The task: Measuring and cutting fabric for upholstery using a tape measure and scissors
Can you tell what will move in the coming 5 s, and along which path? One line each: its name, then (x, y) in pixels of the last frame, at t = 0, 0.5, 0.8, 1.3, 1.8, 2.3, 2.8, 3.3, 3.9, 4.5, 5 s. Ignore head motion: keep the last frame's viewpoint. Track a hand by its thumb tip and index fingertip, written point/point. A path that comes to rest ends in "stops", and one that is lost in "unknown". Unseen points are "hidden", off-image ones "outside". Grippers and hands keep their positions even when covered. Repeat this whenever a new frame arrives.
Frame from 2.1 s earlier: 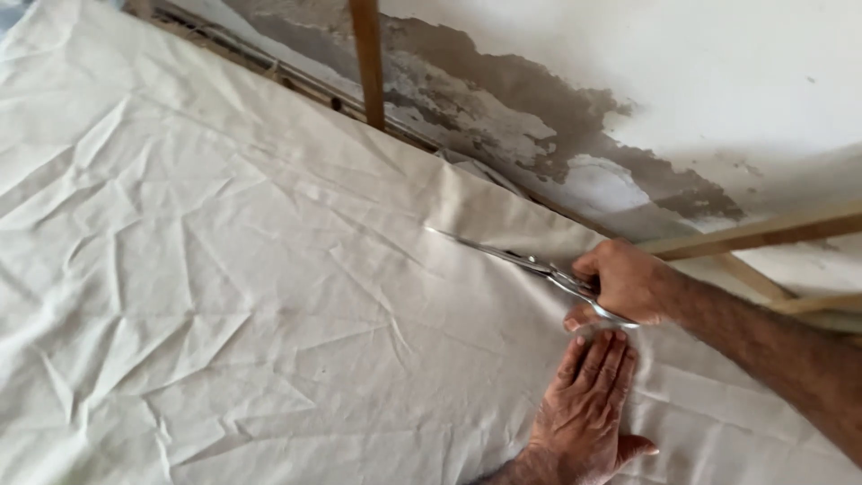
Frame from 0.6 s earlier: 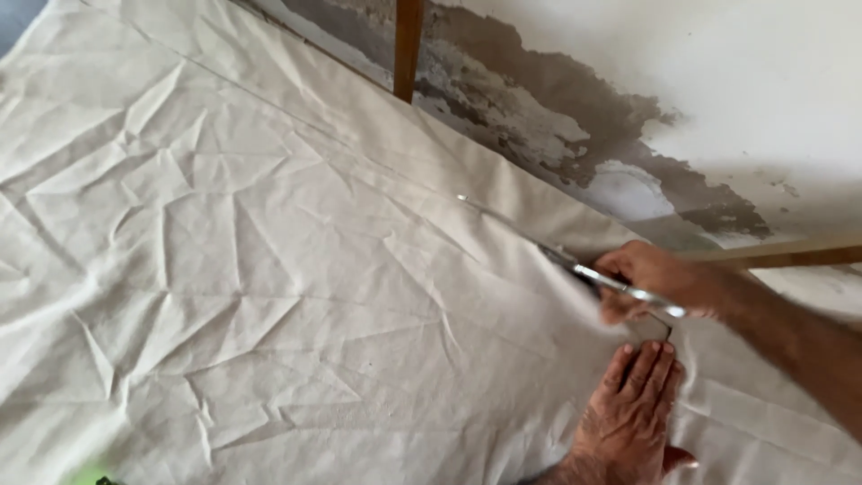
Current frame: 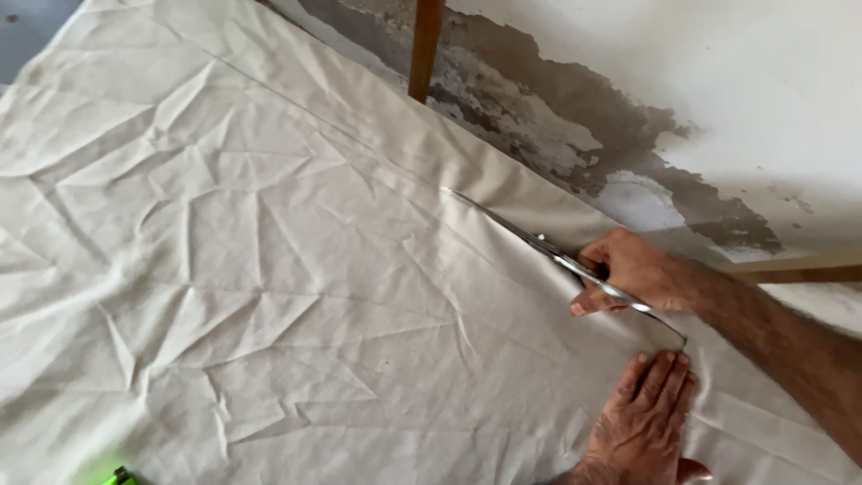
large steel scissors: (552, 251) (419, 241) (406, 230) (357, 184) (235, 113) (218, 95) (185, 80) (146, 61) (17, 6) outside outside
left hand: (706, 476)/(692, 374) (705, 477)/(685, 377) (649, 466)/(663, 372) (417, 337)/(420, 229) (421, 328)/(424, 226) (421, 325)/(422, 227) (418, 325)/(413, 218) (424, 326)/(422, 223) (417, 323)/(416, 223) (416, 324)/(415, 224) (414, 321)/(409, 221)
right hand: (574, 310)/(601, 294) (512, 285)/(520, 270) (511, 279)/(543, 258) (473, 264)/(499, 247) (407, 230)/(438, 218) (397, 215)/(437, 186) (384, 196)/(414, 161) (348, 157)/(389, 180) (308, 141)/(347, 142) (283, 134)/(306, 87) (206, 95)/(237, 88)

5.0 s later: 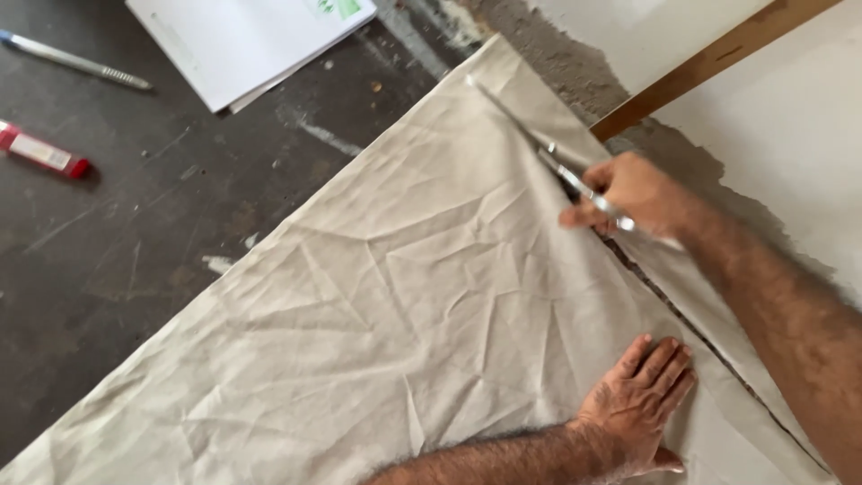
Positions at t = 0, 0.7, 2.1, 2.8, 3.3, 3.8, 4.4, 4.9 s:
large steel scissors: (555, 162) (477, 121) outside stops
beige fabric panel with white backing: (431, 370) (431, 370) (431, 370) outside outside outside outside (470, 458)
left hand: (684, 468)/(694, 371) (687, 473)/(698, 375) outside/(63, 482) outside outside unknown
right hand: (561, 222)/(584, 219) (513, 178)/(550, 172) outside outside unknown

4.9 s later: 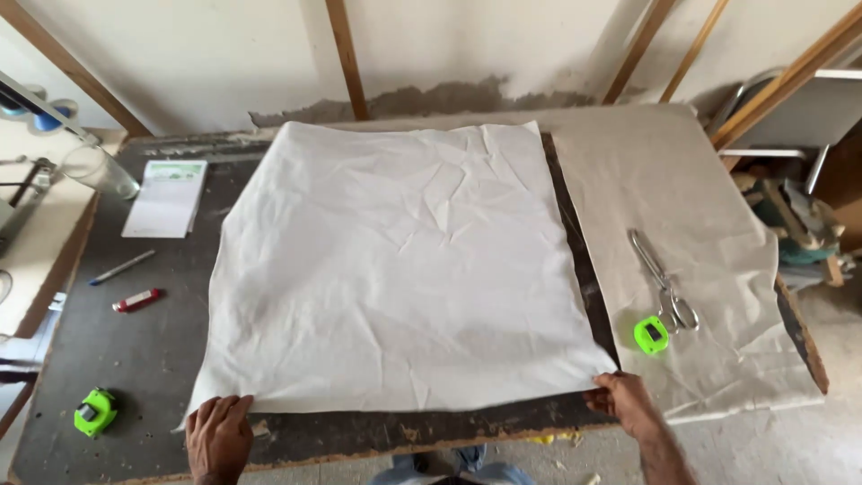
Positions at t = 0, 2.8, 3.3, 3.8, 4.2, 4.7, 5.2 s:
beige fabric panel with white backing: (401, 269) (386, 300) stops
green tape measure with yellow blade: (651, 335) (412, 420) (301, 441) (166, 467) (149, 466) stops
ballpoint pen with blue cap: (123, 267) (603, 377) (508, 380) (480, 388) (417, 443) (443, 430) (460, 427)
right hand: (595, 379)/(593, 380) (613, 407)/(618, 402) (509, 396)/(516, 392) (486, 403)/(488, 401) (389, 434)/(394, 435) (416, 422)/(415, 418) (422, 417)/(422, 413)

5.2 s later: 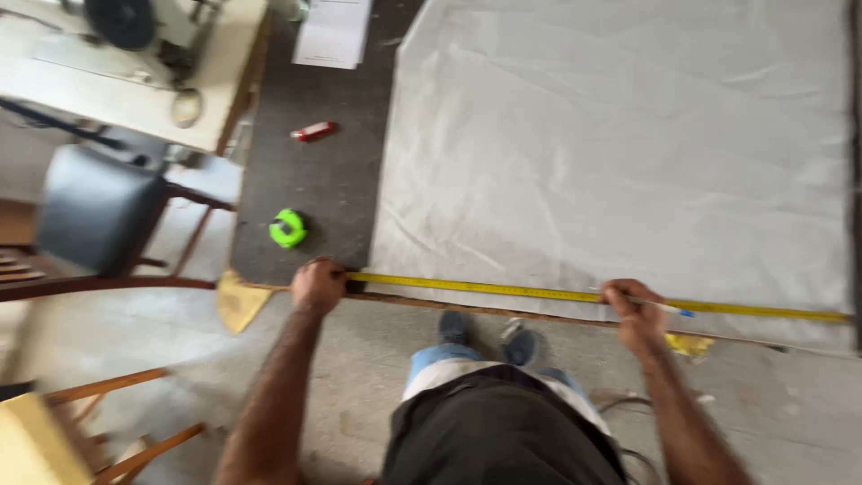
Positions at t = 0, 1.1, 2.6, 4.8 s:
green tape measure with yellow blade: (334, 279) (549, 316) stops
ballpoint pen with blue cap: (659, 306) (612, 323) (604, 241) (607, 366)
left hand: (346, 274)/(343, 270) (559, 290)/(558, 297) (569, 293)/(558, 295) (564, 299)/(558, 301)
right hand: (602, 289)/(601, 285) (582, 309)/(582, 303) (576, 258)/(579, 255) (570, 377)/(570, 376)

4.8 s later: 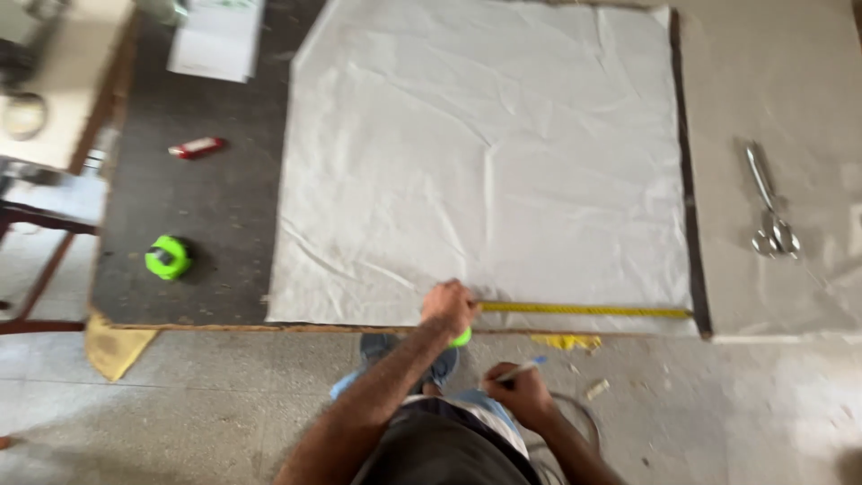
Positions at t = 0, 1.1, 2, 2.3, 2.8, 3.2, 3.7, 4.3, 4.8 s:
green tape measure with yellow blade: (459, 327) outside outside outside outside outside outside outside (208, 340)
ballpoint pen with blue cap: (517, 370) hidden outside outside outside outside outside (118, 382) (447, 322)
left hand: (476, 312)/(471, 314) outside outside outside outside outside outside outside (222, 340)/(222, 343)

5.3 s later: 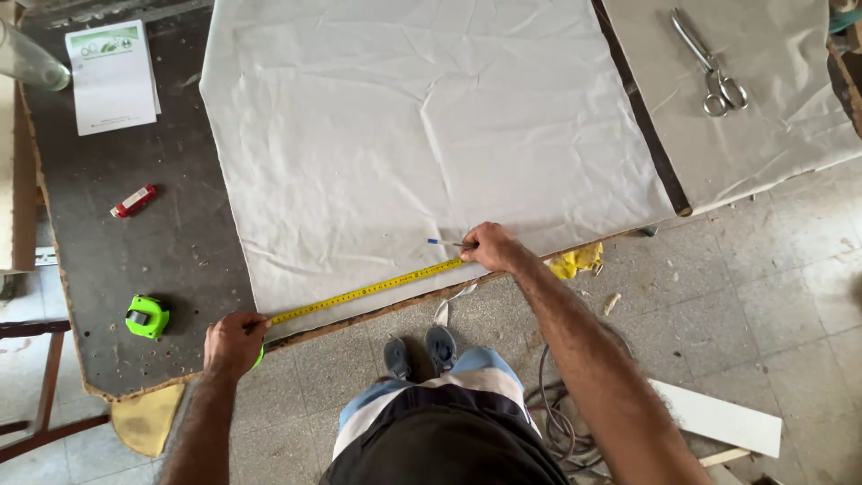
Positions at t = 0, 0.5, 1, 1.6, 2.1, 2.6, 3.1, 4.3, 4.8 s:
ballpoint pen with blue cap: (451, 244) (449, 245) (402, 290) (407, 294) (408, 293) (408, 297) (407, 285) (392, 256) (412, 249)
right hand: (459, 262)/(461, 258) (461, 255)/(464, 252) (377, 292)/(373, 291) (382, 302)/(375, 299) (384, 304)/(377, 302) (382, 305)/(377, 305) (377, 303)/(375, 299) (369, 276)/(365, 275) (382, 259)/(379, 257)

